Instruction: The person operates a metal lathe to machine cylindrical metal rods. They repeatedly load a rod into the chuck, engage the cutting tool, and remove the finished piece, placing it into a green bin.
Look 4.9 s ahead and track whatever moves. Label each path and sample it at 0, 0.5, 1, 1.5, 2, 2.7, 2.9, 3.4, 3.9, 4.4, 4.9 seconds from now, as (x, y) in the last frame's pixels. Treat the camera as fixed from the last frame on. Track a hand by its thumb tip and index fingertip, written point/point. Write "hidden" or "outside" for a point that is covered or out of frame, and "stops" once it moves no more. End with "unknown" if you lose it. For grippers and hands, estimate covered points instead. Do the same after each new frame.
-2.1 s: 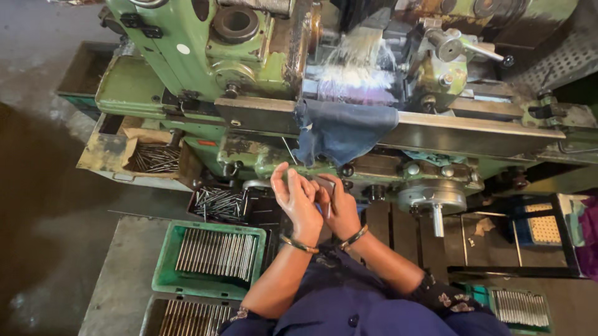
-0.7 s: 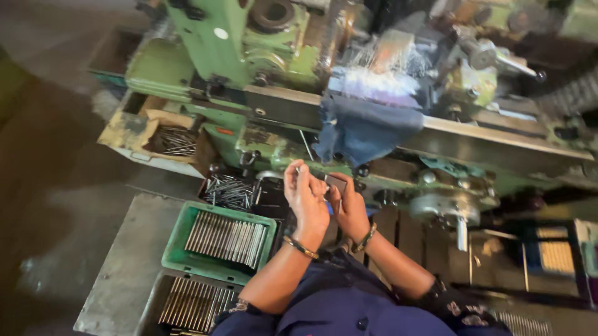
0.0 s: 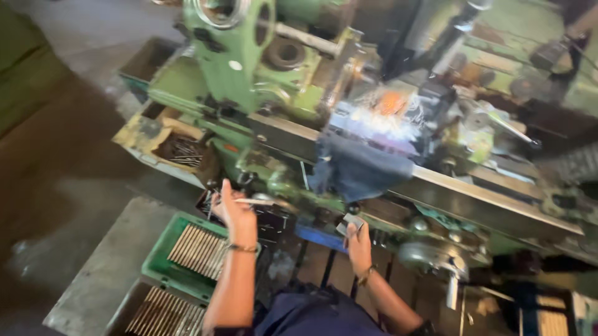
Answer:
steel rod: (254, 202) (296, 241) (328, 231) (333, 240) (319, 240) (302, 240) (250, 261) hidden hidden hidden hidden
metal clamping ring: (217, 199) (270, 235) (329, 228) (355, 236) (316, 222) (312, 226) (325, 225) (304, 241) (275, 255) (281, 267) (295, 239)
small clamp key: hidden hidden (347, 221) (362, 232) (332, 219) (327, 233) (337, 237) (317, 250) (289, 259) (297, 270) (313, 250)
left hand: (226, 182)/(221, 191) (276, 226)/(269, 227) (341, 219)/(334, 220) (370, 227)/(353, 232) (328, 212)/(320, 219) (307, 244)/(308, 242) (254, 260)/(253, 252) (214, 256)/(208, 245) (150, 302)/(134, 285) (148, 289)/(149, 290) (253, 231)/(256, 242)
right hand: (351, 219)/(350, 215) (389, 193)/(387, 194) (357, 208)/(352, 221) (363, 225)/(365, 237) (338, 214)/(334, 226) (331, 230)/(324, 230) (342, 234)/(338, 233) (320, 246)/(318, 245) (290, 255)/(287, 256) (297, 273)/(294, 271) (311, 250)/(308, 244)

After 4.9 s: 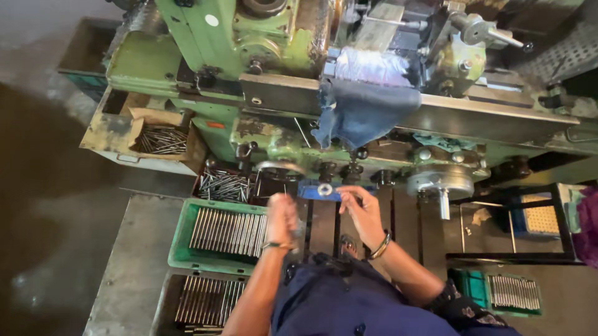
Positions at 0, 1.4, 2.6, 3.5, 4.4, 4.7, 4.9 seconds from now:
steel rod: hidden (430, 149) (372, 178) (339, 173) (370, 33) (396, 1) (399, 2)
metal clamping ring: (324, 189) (438, 146) (380, 135) (339, 138) (348, 9) outside outside
small clamp key: (345, 195) (435, 155) (398, 136) (368, 139) hidden hidden hidden
tailstock lever with black knob: (506, 39) (506, 39) (506, 39) (506, 39) (503, 30) (492, 32) (489, 34)
left hand: (279, 193)/(285, 203) (438, 142)/(427, 140) (382, 135)/(381, 147) (356, 141)/(348, 142) (366, 23)/(365, 25) outside outside
right hand: (343, 195)/(338, 191) (445, 145)/(436, 160) (405, 145)/(408, 135) (356, 148)/(367, 135) (526, 34)/(526, 27) (516, 24)/(516, 23) (514, 25)/(517, 26)

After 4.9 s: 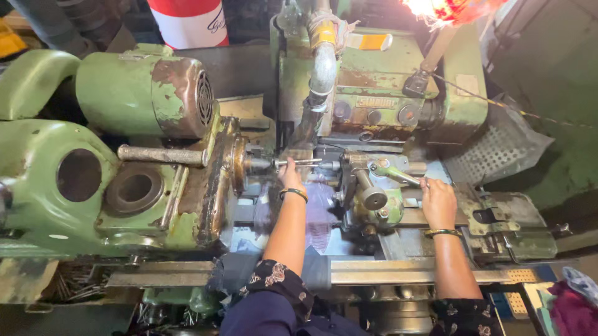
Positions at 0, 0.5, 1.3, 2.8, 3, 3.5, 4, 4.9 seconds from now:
steel rod: (301, 164) (300, 185) (296, 184) (300, 198) (317, 183) (175, 290) outside outside
metal clamping ring: hidden hidden hidden hidden (287, 162) (150, 273) outside outside
tailstock lever with black knob: (402, 175) (399, 179) (399, 178) (414, 183) stops
left hand: (287, 143)/(290, 155) (289, 148)/(291, 152) (287, 153)/(288, 155) (284, 163)/(277, 166) (308, 159)/(299, 148) (166, 289)/(142, 271) outside outside
right hand: (419, 179)/(423, 177) (417, 190)/(423, 196) (418, 189)/(423, 194) (520, 297)/(505, 290) (437, 275)/(439, 277) (423, 284)/(427, 281) outside outside

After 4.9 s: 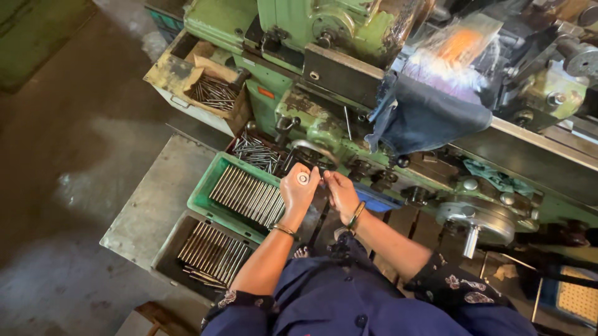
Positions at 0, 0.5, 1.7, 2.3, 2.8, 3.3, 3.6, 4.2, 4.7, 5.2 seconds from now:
steel rod: (303, 179) (328, 192) hidden hidden hidden hidden hidden hidden hidden hidden
steel rod: hidden hidden hidden hidden (339, 192) (347, 192) (354, 203) (356, 187) (374, 189) (352, 175)
metal clamping ring: (303, 177) (325, 182) (357, 180) (351, 193) (344, 181) (348, 190) (355, 202) hidden hidden (341, 175)
small clamp key: (322, 175) (348, 188) (370, 188) (368, 204) (365, 189) (368, 197) (368, 212) (372, 229) (375, 244) (412, 213)
left hand: (317, 168)/(308, 177) (334, 179)/(329, 178) (252, 258)/(245, 250) (231, 249)/(227, 242) (322, 170)/(344, 173) (335, 172)/(356, 189) (355, 191)/(361, 196) (404, 215)/(393, 211) (409, 236)/(402, 228) (356, 186)/(347, 180)
right hand: (325, 170)/(319, 182) (344, 177)/(339, 181) (375, 184)/(369, 188) (368, 197)/(363, 200) (365, 190)/(359, 188) (366, 199)/(362, 195) (378, 208)/(365, 216) (391, 212)/(384, 231) (378, 232)/(380, 247) (424, 213)/(406, 224)

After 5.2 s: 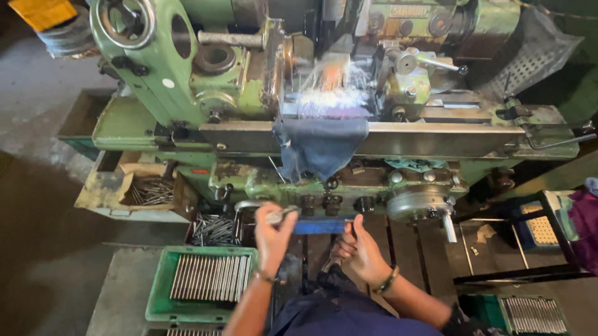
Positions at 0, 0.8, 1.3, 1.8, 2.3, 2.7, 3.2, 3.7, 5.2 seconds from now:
steel rod: (283, 213) (243, 253) (247, 244) (254, 215) (283, 157) (347, 57) (347, 58) (350, 61) (348, 56)
metal clamping ring: (274, 217) (218, 258) (223, 245) (229, 213) (259, 147) (326, 44) (329, 58) (331, 60) (330, 55)
small clamp key: (349, 223) (350, 231) (355, 230) (360, 210) hidden hidden hidden hidden hidden
tailstock lever with black knob: (441, 64) (441, 64) (441, 64) (441, 64) (441, 64) (440, 60) (431, 63) stops
left hand: (290, 221)/(281, 219) (230, 251)/(230, 246) (238, 241)/(236, 237) (249, 212)/(243, 208) (282, 153)/(278, 150) (341, 47)/(342, 51) (339, 42)/(345, 52) (342, 47)/(346, 55) (339, 43)/(342, 50)
right hand: (359, 218)/(349, 234) (349, 231)/(339, 234) (350, 229)/(343, 230) (354, 207)/(347, 208) (405, 143)/(401, 143) (459, 48)/(459, 48) (447, 56)/(450, 55) (446, 61)/(450, 61) (447, 61)/(450, 59)

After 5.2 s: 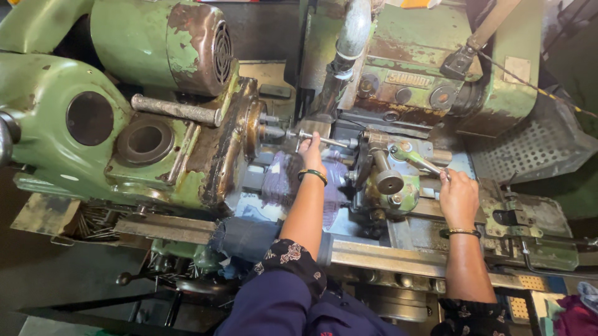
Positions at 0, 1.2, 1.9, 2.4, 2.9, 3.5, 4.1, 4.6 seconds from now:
steel rod: (318, 138) hidden hidden (311, 163) (310, 161) (311, 161) (289, 171) (259, 185)
steel rod: (323, 140) (311, 141) stops
metal clamping ring: (289, 134) hidden hidden hidden hidden hidden hidden (248, 152)
metal clamping ring: (302, 134) (291, 135) stops
tailstock lever with black knob: (421, 161) (420, 163) (420, 164) (419, 167) (418, 168) (421, 164) (434, 172) (434, 172)
left hand: (315, 123)/(318, 131) (305, 120)/(307, 131) (300, 121)/(302, 127) (300, 123)/(302, 121) (300, 126)/(302, 125) (299, 124)/(301, 122) (301, 129)/(303, 129) (268, 166)/(246, 134)
right hand: (441, 172)/(445, 169) (438, 178)/(443, 182) (439, 177)/(443, 181) (434, 181)/(440, 184) (434, 180)/(440, 188) (439, 179)/(441, 175) (522, 298)/(517, 286) (427, 268)/(434, 264)

